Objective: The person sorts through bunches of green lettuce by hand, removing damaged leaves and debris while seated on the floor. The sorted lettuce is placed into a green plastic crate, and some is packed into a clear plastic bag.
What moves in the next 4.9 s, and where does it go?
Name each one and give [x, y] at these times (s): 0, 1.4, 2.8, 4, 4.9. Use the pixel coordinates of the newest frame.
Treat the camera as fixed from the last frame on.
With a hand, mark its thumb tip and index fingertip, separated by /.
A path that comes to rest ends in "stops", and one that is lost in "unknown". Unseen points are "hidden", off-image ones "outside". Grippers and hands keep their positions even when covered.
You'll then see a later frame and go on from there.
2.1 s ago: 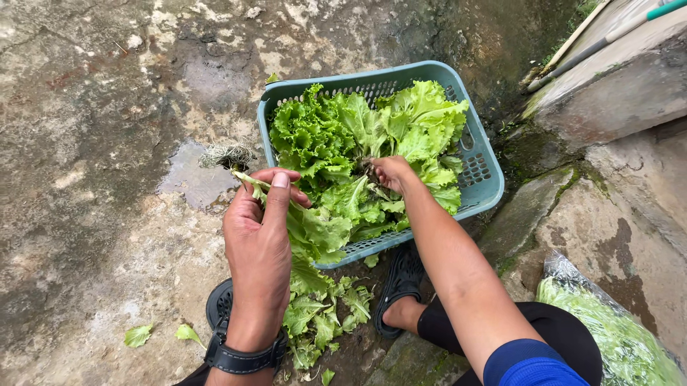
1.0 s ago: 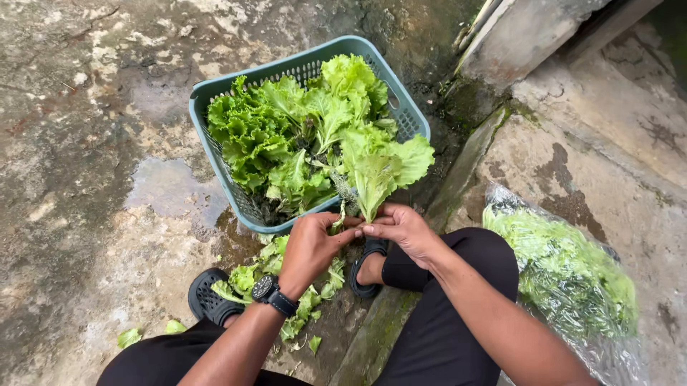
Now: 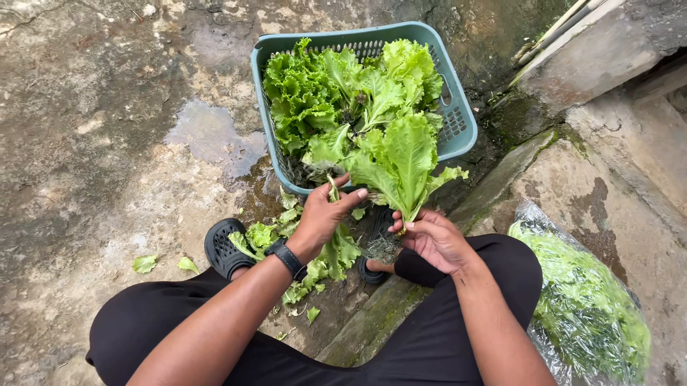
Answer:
bunch of lettuce with roots: [404, 172] [463, 159] [411, 166] [428, 232] [367, 251]
small lettuce plant with roots: [338, 234] [342, 225] [365, 205] [295, 223] hidden
left hand: [366, 189]/[354, 175] [362, 196]/[351, 207] [404, 211]/[395, 213] [313, 178]/[317, 174] [391, 233]/[378, 209]
right hand: [406, 225]/[395, 213] [426, 203]/[425, 189] [393, 214]/[395, 199] [422, 192]/[410, 199] [383, 211]/[373, 207]

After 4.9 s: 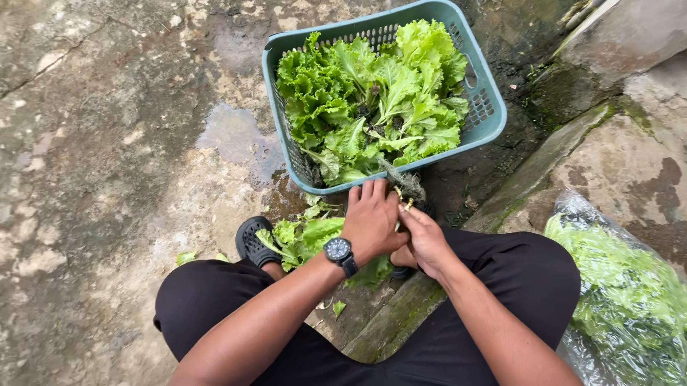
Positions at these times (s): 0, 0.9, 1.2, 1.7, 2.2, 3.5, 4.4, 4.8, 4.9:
bunch of lettuce with roots: [381, 252] [489, 224] [495, 220] [494, 230] [481, 216] [412, 243] [418, 259] [406, 249] [398, 258]
small lettuce plant with roots: hidden [370, 148] [370, 148] [370, 148] [371, 149] [417, 237] [389, 246] [381, 228] hidden
left hand: [404, 233]/[391, 209] [304, 162]/[300, 167] [306, 149]/[300, 151] [352, 189]/[347, 187] [375, 131]/[367, 131] [370, 193]/[359, 188] [339, 200]/[340, 200] [327, 231]/[316, 205] [357, 220]/[354, 199]
right hand: [399, 209]/[389, 205] [551, 176]/[535, 174] [567, 178]/[547, 175] [552, 176]/[539, 173] [547, 173]/[532, 170] [401, 200]/[395, 179] [410, 207]/[416, 219] [427, 199]/[417, 204] [415, 203]/[405, 204]

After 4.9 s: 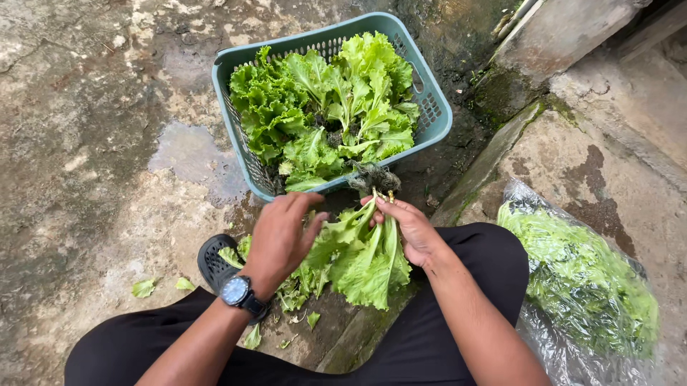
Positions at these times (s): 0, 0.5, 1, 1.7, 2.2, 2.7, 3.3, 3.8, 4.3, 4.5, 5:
bunch of lettuce with roots: [367, 255] [361, 256] [363, 266] [363, 269] [366, 263] [373, 254] [384, 235] [370, 249] [371, 247] [386, 250] [374, 252]
left hand: [324, 221]/[319, 201] [334, 224]/[334, 220] [349, 232]/[346, 218] [350, 237]/[343, 225] [347, 237]/[348, 221] [318, 204]/[323, 202] [293, 233]/[292, 201] [365, 213]/[365, 206] [360, 216]/[367, 202] [333, 201]/[341, 188] [364, 224]/[367, 197]
right hand: [379, 200]/[369, 202] [369, 211]/[357, 203] [351, 220]/[349, 221] [355, 232]/[346, 229] [350, 230]/[348, 224] [359, 221]/[360, 223] [395, 200]/[389, 197] [370, 211]/[367, 207] [366, 210]/[369, 207] [381, 202]/[381, 204] [368, 201]/[360, 213]

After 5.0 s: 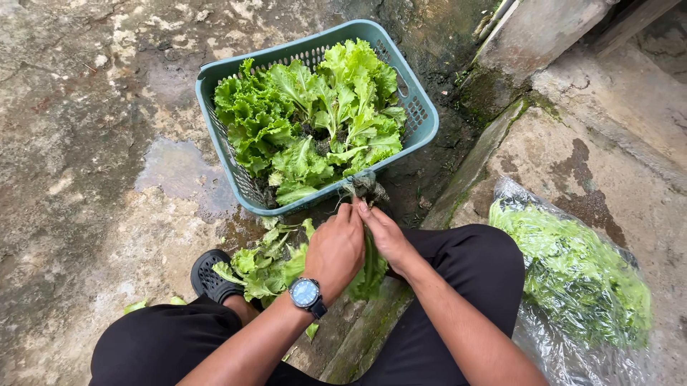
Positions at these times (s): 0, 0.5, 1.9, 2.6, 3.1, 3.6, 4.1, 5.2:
bunch of lettuce with roots: [367, 257] [360, 246] [374, 234] [389, 207] [381, 218] [368, 224] [367, 223] [359, 227]
broad-leaved lettuce plant: [295, 86] [295, 86] [295, 86] [295, 86] [307, 85] [320, 60] [340, 65] [398, 173]
left hand: [355, 229]/[357, 202] [345, 204]/[347, 193] [388, 231]/[374, 193] [319, 143]/[313, 148] [321, 116]/[314, 128] [278, 59]/[268, 61] [268, 60]/[266, 43] [344, 203]/[347, 195]
right hand: [358, 206]/[350, 218] [375, 195]/[366, 199] [391, 185]/[381, 189] [446, 176]/[434, 182] [428, 177]/[418, 180] [406, 176]/[395, 183] [394, 176]/[391, 177] [378, 172]/[379, 188]

